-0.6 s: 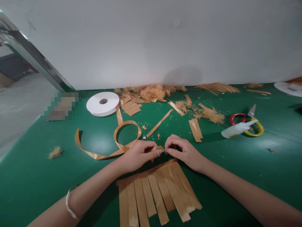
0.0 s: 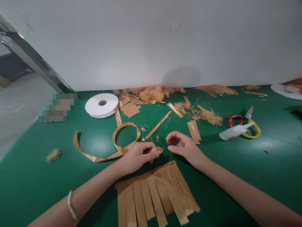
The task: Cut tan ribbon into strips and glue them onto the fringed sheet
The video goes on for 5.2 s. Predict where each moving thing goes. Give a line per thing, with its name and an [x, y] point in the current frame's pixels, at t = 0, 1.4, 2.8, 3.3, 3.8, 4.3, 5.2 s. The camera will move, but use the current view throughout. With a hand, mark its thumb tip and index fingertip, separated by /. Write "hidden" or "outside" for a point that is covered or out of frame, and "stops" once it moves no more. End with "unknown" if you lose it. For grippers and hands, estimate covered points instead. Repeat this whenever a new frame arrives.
right hand: [168, 146]/[168, 143] [166, 150]/[163, 151] [168, 153]/[171, 159] [167, 150]/[165, 151] [166, 150]/[166, 153] [167, 150]/[169, 154] [167, 149]/[167, 152]

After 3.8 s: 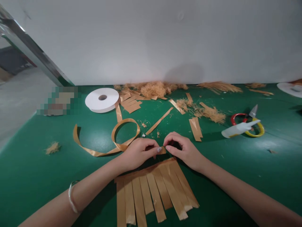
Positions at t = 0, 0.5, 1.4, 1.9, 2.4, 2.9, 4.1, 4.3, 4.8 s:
right hand: [166, 146]/[166, 149] [167, 146]/[168, 150] [168, 145]/[167, 148] [168, 146]/[167, 149] [169, 146]/[170, 149] [167, 146]/[168, 151] [170, 144]/[171, 149] [171, 144]/[175, 143] [167, 146]/[168, 152]

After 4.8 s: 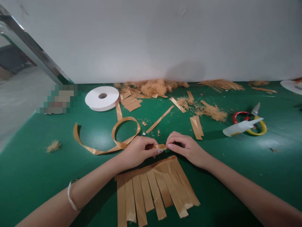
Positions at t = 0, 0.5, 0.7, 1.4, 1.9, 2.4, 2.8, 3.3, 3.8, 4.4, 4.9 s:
right hand: [167, 145]/[168, 150] [167, 146]/[167, 152] [166, 146]/[168, 154] [171, 135]/[171, 136] [165, 145]/[167, 151] [166, 147]/[168, 151] [169, 146]/[171, 150] [170, 145]/[172, 149] [171, 145]/[173, 150] [168, 146]/[169, 152] [169, 147]/[170, 154]

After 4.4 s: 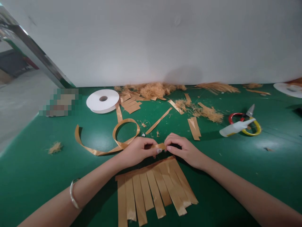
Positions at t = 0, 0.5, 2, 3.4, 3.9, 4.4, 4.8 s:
long tan ribbon: [120, 146] [120, 145] [120, 145] [111, 131] [111, 133] [112, 136] [116, 143]
left hand: [162, 151]/[158, 155] [162, 150]/[159, 155] [161, 147]/[157, 152] [147, 140]/[143, 148] [169, 142]/[169, 134] [166, 133]/[171, 127] [165, 136]/[164, 128]
right hand: [166, 146]/[167, 152] [167, 147]/[168, 154] [168, 144]/[170, 149] [189, 129]/[191, 130] [183, 133]/[185, 135] [180, 137]/[180, 140] [169, 145]/[169, 149]

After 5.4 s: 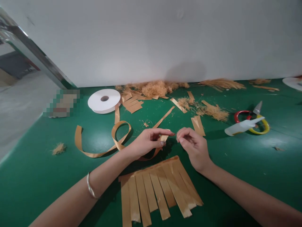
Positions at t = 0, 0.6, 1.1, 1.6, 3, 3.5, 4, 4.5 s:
long tan ribbon: [118, 145] [115, 147] [115, 147] [115, 147] [115, 148] [115, 148] [109, 146] [117, 147]
left hand: [170, 143]/[174, 134] [169, 145]/[173, 139] [169, 143]/[172, 138] [171, 144]/[172, 140] [170, 139]/[171, 138] [169, 139]/[170, 134] [161, 134]/[161, 124] [160, 135]/[156, 124]
right hand: [180, 138]/[180, 142] [177, 143]/[180, 147] [177, 148]/[180, 152] [173, 161]/[176, 166] [174, 164]/[176, 170] [176, 165]/[178, 171] [201, 143]/[207, 148] [194, 116]/[193, 106]

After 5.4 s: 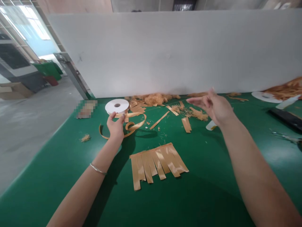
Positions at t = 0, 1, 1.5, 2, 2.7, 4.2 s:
long tan ribbon: [132, 128] [136, 130] [148, 126] [154, 119] [152, 134] [141, 135]
left hand: [123, 114]/[117, 111] [110, 120]/[113, 115] [111, 123]/[117, 120] [109, 124]/[114, 122] [108, 122]/[111, 123] [144, 136]/[152, 138]

